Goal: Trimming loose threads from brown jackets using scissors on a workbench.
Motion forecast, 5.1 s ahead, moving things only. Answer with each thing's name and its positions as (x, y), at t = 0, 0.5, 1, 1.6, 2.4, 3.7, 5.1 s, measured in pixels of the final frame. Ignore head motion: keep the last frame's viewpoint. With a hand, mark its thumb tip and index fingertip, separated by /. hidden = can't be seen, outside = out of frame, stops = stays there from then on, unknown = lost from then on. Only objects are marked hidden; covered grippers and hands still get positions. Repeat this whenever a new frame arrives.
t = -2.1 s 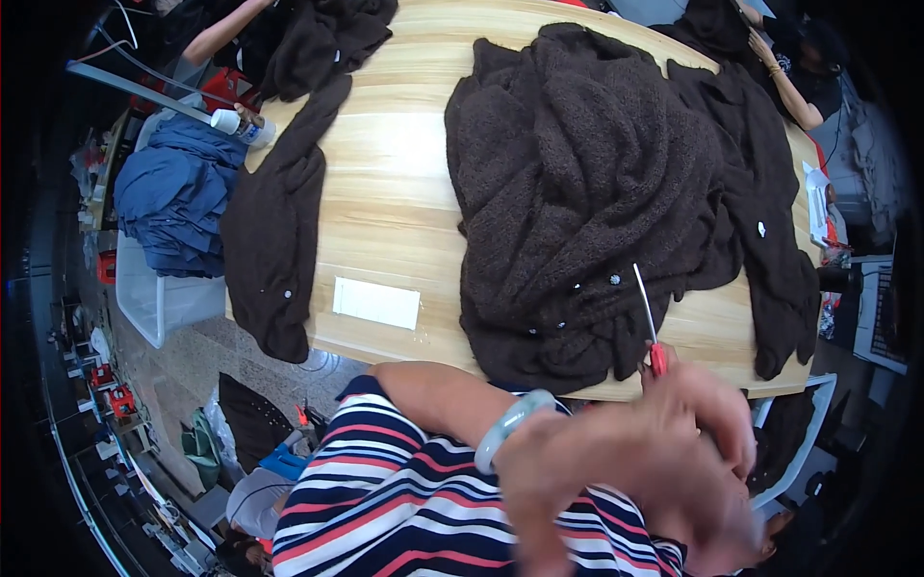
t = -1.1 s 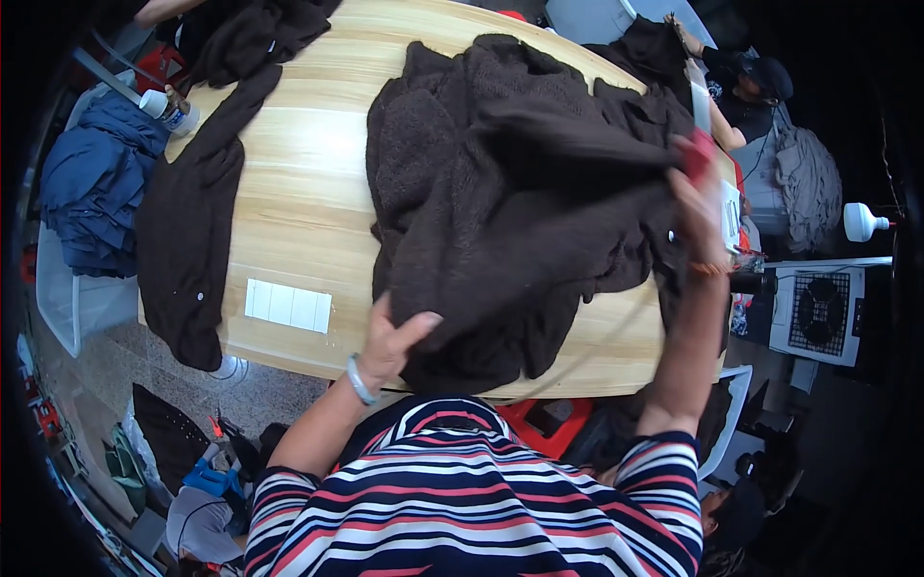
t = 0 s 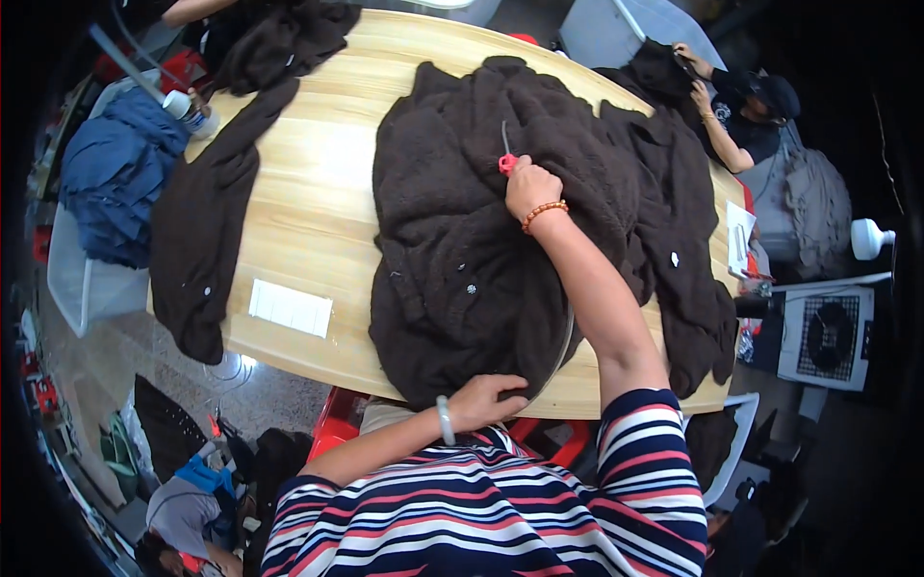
red-handled air blow gun with metal nozzle: (508, 162) (729, 244) (671, 364) (641, 233) (624, 407) (598, 418) (592, 414)
brown knit buttoned jacket: (556, 231) (583, 231) (572, 285) (574, 291) (595, 317) (586, 319) (587, 301)
left hand: (523, 395)/(522, 384) (446, 328)/(439, 285) (499, 327)/(491, 294) (529, 372)/(539, 341) (578, 378)/(580, 337) (546, 348)/(535, 351) (566, 327)/(569, 326)
right hand: (512, 182)/(529, 167) (704, 255)/(713, 237) (654, 366)/(666, 354) (624, 255)/(636, 232) (616, 408)/(626, 399) (592, 428)/(597, 413) (592, 427)/(598, 415)

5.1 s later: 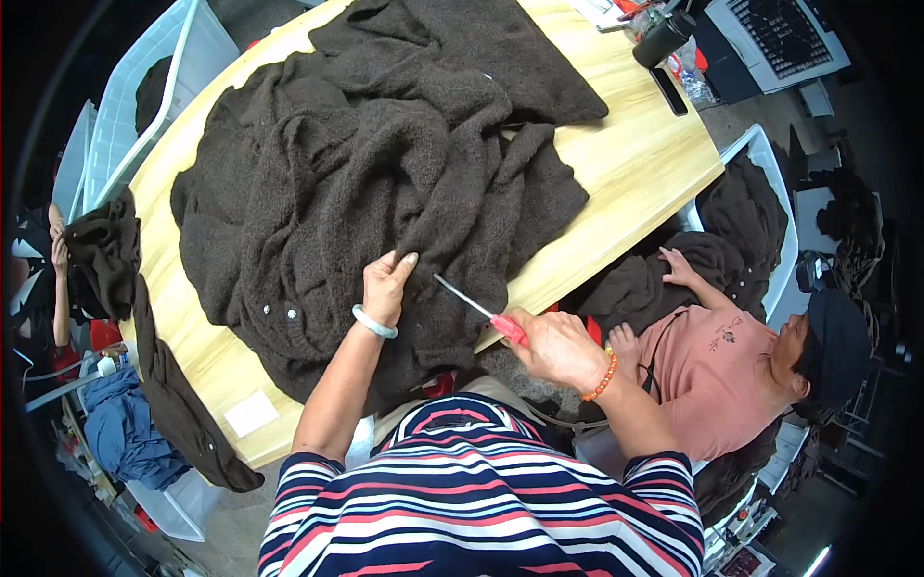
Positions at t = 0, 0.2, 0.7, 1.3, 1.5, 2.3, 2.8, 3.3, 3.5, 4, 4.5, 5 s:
red-handled air blow gun with metal nozzle: (504, 326) (510, 326) (491, 344) (490, 358) (488, 359) (506, 330) (507, 356) (506, 377) (514, 365) (510, 357) stops
left hand: (416, 257)/(423, 251) (399, 272)/(404, 271) (399, 281)/(401, 279) (405, 301)/(398, 315) (405, 310)/(408, 309) (424, 240)/(427, 239) (441, 277)/(438, 288) (422, 286)/(419, 288) (419, 288)/(418, 299) (421, 250)/(418, 237) (439, 277)/(440, 282) (427, 275)/(432, 274)
right hand: (513, 341)/(515, 321) (516, 341)/(514, 319) (504, 358)/(506, 340) (503, 369)/(504, 350) (499, 376)/(500, 358) (509, 346)/(511, 325) (513, 368)/(517, 348) (513, 390)/(515, 370) (516, 384)/(520, 366) (509, 371)/(510, 348) stops

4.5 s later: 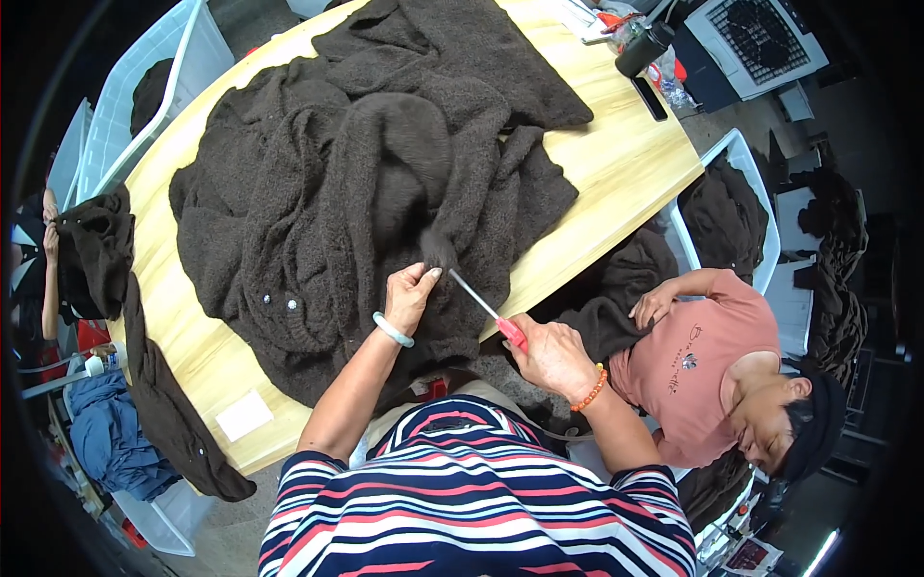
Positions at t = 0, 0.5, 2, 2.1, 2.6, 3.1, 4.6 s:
red-handled air blow gun with metal nozzle: (508, 329) (508, 335) hidden hidden (564, 241) (412, 335) (409, 315)
brown knit buttoned jacket: (411, 216) (415, 224) (590, 214) (648, 178) (622, 149) stops
brown knit buttoned jacket: (289, 252) (289, 252) (289, 252) (289, 252) (289, 252) (335, 246) (328, 244)
left hand: (438, 270)/(439, 275) (427, 267)/(431, 267) (631, 336)/(639, 319) (661, 286)/(663, 271) (304, 294)/(273, 283) (312, 306)/(308, 293) (325, 276)/(317, 266)
right hand: (513, 345)/(515, 329) (513, 349)/(516, 334) (698, 262)/(698, 245) (701, 232)/(703, 217) (557, 256)/(555, 238) (424, 344)/(408, 324) (419, 326)/(406, 306)

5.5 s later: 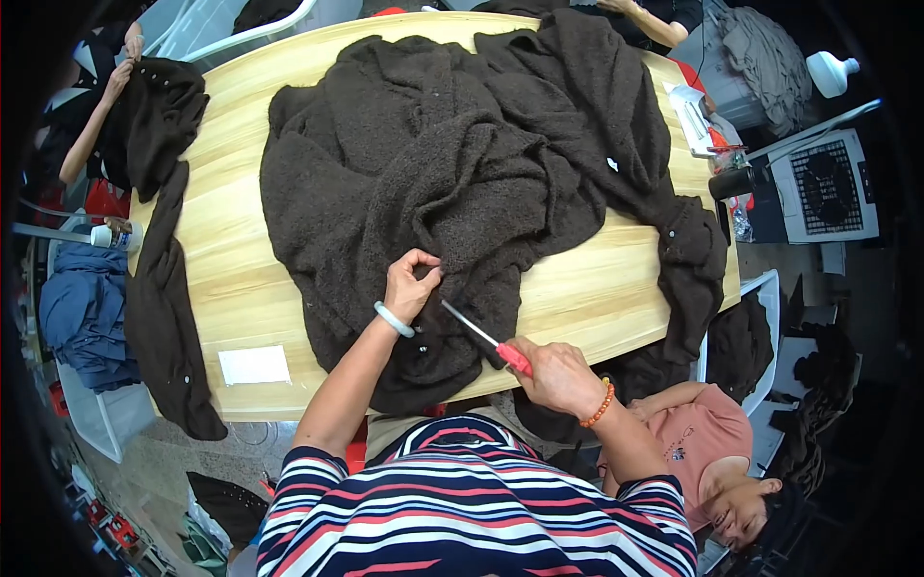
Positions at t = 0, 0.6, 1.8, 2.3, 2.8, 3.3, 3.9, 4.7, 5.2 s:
red-handled air blow gun with metal nozzle: (510, 355) (508, 373) (521, 366) (555, 341) (559, 336) (571, 361) (576, 362) (513, 365) (502, 355)
brown knit buttoned jacket: (448, 238) (445, 248) (444, 239) (406, 248) (490, 213) (488, 180) (462, 241) (445, 236) (451, 232)
left hand: (441, 272)/(437, 266) (414, 328)/(401, 305) (432, 292)/(426, 280) (264, 237)/(265, 224) (495, 269)/(514, 243) (512, 174)/(509, 169) (437, 290)/(438, 269) (425, 292)/(427, 275) (427, 290)/(422, 261)
right hand: (519, 369)/(514, 349) (518, 386)/(510, 364) (526, 381)/(525, 365) (549, 356)/(551, 336) (561, 356)/(560, 343) (573, 374)/(577, 364) (572, 372)/(576, 353) (519, 376)/(519, 357) (510, 370)/(510, 350)

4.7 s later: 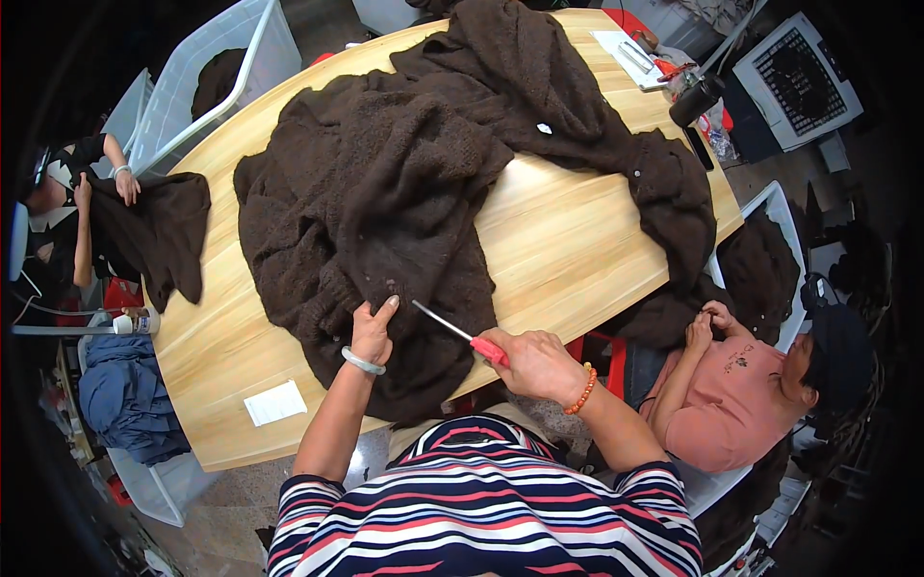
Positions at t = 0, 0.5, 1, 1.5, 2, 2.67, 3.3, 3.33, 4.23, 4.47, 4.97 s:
red-handled air blow gun with metal nozzle: (485, 348) (475, 340) (460, 327) (469, 318) (469, 344) (483, 340) (498, 361) (495, 365) (502, 321) (505, 303) (505, 314)
left hand: (396, 300)/(395, 285) (394, 297)/(387, 274) (381, 260)/(386, 253) (378, 250)/(383, 247) (392, 262)/(398, 253) (397, 284)/(402, 278) (414, 311)/(412, 312) (411, 310)/(410, 312) (419, 244)/(410, 235) (431, 256)/(432, 254) (425, 272)/(426, 268)
right hand: (493, 356)/(491, 338) (486, 353)/(482, 334) (471, 341)/(468, 319) (477, 331)/(476, 312) (479, 352)/(478, 335) (492, 351)/(490, 333) (510, 366)/(505, 349) (510, 371)/(504, 354) (510, 335)/(504, 314) (512, 319)/(515, 303) (512, 326)/(510, 311)

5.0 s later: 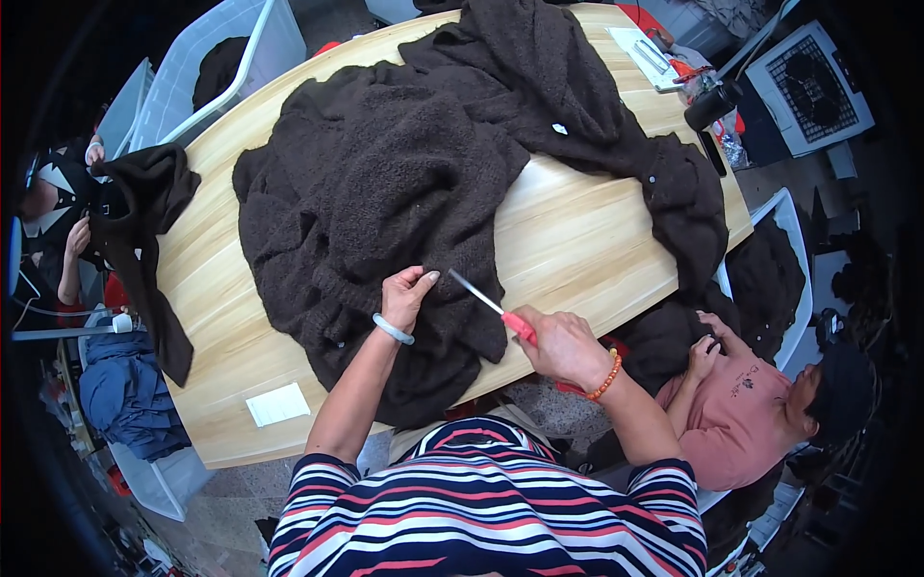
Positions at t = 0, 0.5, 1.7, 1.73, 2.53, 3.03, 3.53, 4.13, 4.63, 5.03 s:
red-handled air blow gun with metal nozzle: (517, 325) (507, 352) (516, 358) (515, 358) hidden hidden hidden (544, 293) (630, 282) (556, 285)
brown knit buttoned jacket: (411, 238) (412, 244) (399, 239) (402, 249) (493, 272) (674, 272) (689, 182) (624, 206) stops
left hand: (434, 275)/(434, 271) (428, 280)/(432, 279) (402, 287)/(395, 278) (420, 295)/(413, 287) (578, 465)/(586, 464) (633, 397)/(632, 394) (654, 232)/(652, 228) (523, 280)/(525, 275) (448, 279)/(444, 250) (389, 221)/(363, 197)
right hand: (523, 337)/(522, 322) (517, 366)/(513, 349) (526, 370)/(520, 353) (526, 370)/(519, 353) (535, 367)/(526, 345) (684, 267)/(699, 232) (675, 253)/(673, 241) (545, 305)/(555, 286) (625, 296)/(636, 283) (548, 302)/(550, 272)

